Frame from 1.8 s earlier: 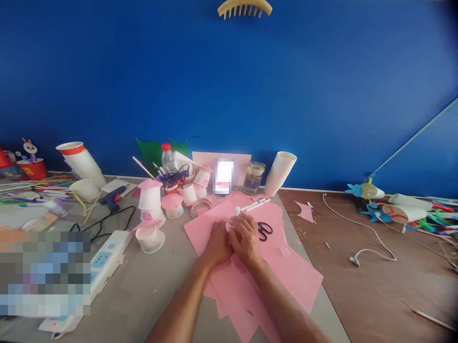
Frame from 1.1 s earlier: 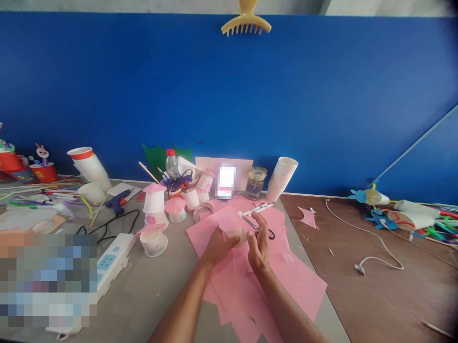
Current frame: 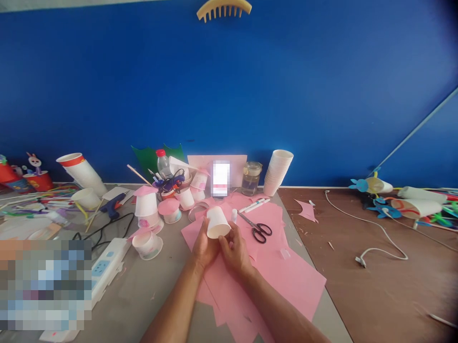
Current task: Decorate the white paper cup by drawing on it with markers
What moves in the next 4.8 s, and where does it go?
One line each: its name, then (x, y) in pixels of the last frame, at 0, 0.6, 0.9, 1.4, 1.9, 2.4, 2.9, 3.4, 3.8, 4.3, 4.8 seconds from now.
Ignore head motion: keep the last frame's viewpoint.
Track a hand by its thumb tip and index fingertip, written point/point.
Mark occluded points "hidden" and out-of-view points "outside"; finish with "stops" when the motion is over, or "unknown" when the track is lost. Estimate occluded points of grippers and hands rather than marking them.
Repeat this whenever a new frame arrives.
white paper cup with pink paper top: (218, 222) (222, 223) (227, 220) (225, 220) (213, 213) (220, 217) (223, 220) (223, 221) (226, 221) (225, 221) (222, 218)
small clear plastic cap: (286, 253) (286, 253) (286, 253) (286, 253) (286, 253) (286, 253) (286, 253) (286, 253) (287, 253) (271, 225) (238, 206)
left hand: (206, 215)/(224, 218) (216, 222)/(225, 228) (216, 224)/(231, 226) (224, 229)/(229, 214) (209, 218)/(213, 215) (224, 226)/(217, 216) (222, 233)/(219, 222) (221, 236)/(220, 225) (222, 236)/(220, 223) (222, 236)/(221, 224) (221, 234)/(217, 223)
right hand: (222, 236)/(224, 222) (229, 229)/(225, 225) (235, 229)/(230, 217) (239, 229)/(232, 214) (250, 222)/(249, 215) (253, 220)/(250, 216) (253, 222)/(251, 216) (257, 217)/(257, 212) (281, 256)/(286, 250) (269, 229)/(269, 226) (240, 205)/(237, 202)

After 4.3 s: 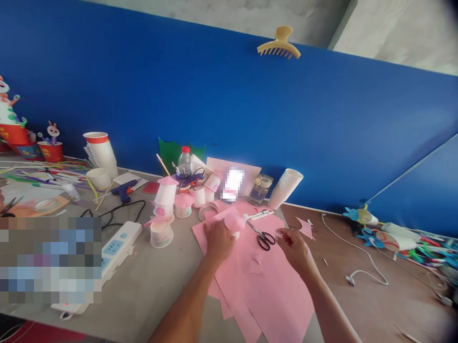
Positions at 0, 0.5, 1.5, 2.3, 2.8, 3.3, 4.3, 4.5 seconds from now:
white marker with blue band: (261, 215) (261, 215) (261, 215) (261, 215) (261, 215) (264, 219) (271, 229) (271, 231)
small clear plastic cap: (280, 232) (254, 210) (245, 214) (245, 215) hidden hidden hidden hidden
left hand: (230, 236)/(229, 225) (228, 234)/(226, 224) (229, 233)/(226, 223) (228, 233)/(225, 223) (227, 232)/(224, 224) (224, 233)/(223, 222) (231, 229)/(226, 222) (234, 224)/(232, 216)
right hand: (277, 236)/(276, 234) (254, 209)/(250, 207) (246, 215)/(244, 213) (245, 219)/(243, 214) (265, 210)/(259, 208) (262, 217)/(253, 216) (273, 217)/(266, 225) (272, 219)/(266, 227)

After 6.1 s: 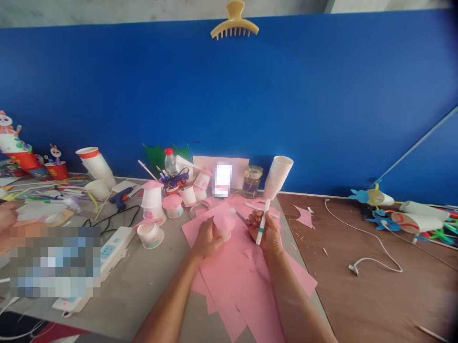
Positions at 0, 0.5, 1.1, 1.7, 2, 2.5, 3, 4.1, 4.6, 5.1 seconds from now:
white marker with blue band: (263, 222) (260, 224) (251, 232) (248, 226) (247, 227) (245, 228) (248, 223) (271, 215) (276, 213) (275, 212)
white marker cap: hidden hidden hidden hidden hidden hidden hidden (256, 258) (238, 247) (195, 220)
left hand: (221, 237)/(222, 219) (210, 231)/(211, 220) (229, 242)/(231, 254) (249, 244)/(241, 249) (246, 241)/(239, 251) (242, 239)/(241, 248) (249, 239)/(243, 242) (256, 247)/(255, 265) (233, 246)/(242, 243) (205, 220)/(202, 215)
right hand: (266, 209)/(262, 218) (264, 211)/(258, 218) (258, 221)/(251, 226) (246, 221)/(247, 230) (248, 218)/(246, 229) (247, 216)/(246, 229) (250, 213)/(253, 224) (270, 206)/(271, 220) (283, 204)/(274, 209) (284, 205)/(275, 210)

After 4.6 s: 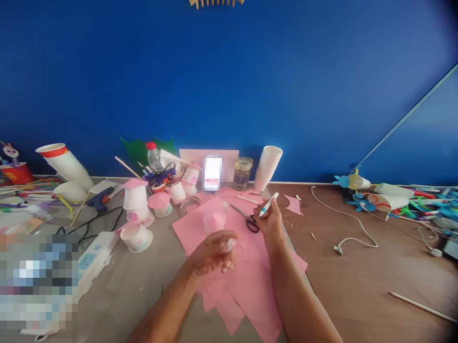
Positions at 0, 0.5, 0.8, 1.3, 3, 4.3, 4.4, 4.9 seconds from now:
white marker with blue band: (268, 205) (267, 204) (266, 204) (265, 205) (225, 247) (247, 228) stops
white marker cap: (230, 244) (185, 218) hidden hidden hidden hidden hidden hidden
left hand: (225, 243)/(235, 239) (195, 218)/(192, 212) (215, 238)/(209, 221) (223, 232)/(214, 221) unknown
right hand: (273, 195)/(265, 201) (274, 196)/(265, 201) (272, 196)/(264, 201) (268, 197)/(263, 202) (215, 236)/(207, 228) (236, 217)/(231, 221) stops

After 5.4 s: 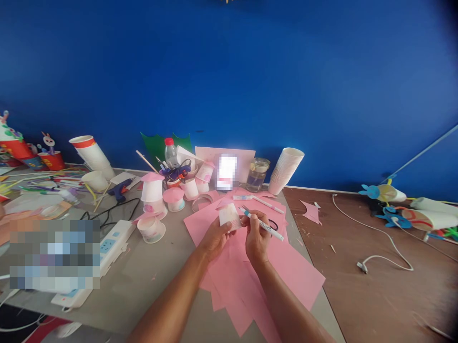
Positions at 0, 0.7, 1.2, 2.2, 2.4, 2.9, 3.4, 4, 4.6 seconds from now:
white marker with blue band: (264, 226) (257, 234) (255, 234) (257, 232) (259, 232) (260, 232) (265, 230) (261, 232) (260, 231)
left hand: (233, 222)/(236, 215) (238, 222)/(234, 219) (239, 222)/(235, 219) (240, 222)/(238, 218) (240, 222)/(237, 218) (241, 222)/(240, 219) (240, 222)/(238, 218) (242, 221)/(239, 225) (243, 222)/(240, 223)
right hand: (254, 215)/(250, 216) (242, 222)/(239, 223) (242, 222)/(238, 224) (244, 222)/(240, 224) (246, 221)/(242, 223) (246, 221)/(243, 223) (250, 219)/(247, 222) (247, 219)/(241, 220) (247, 219)/(242, 222)

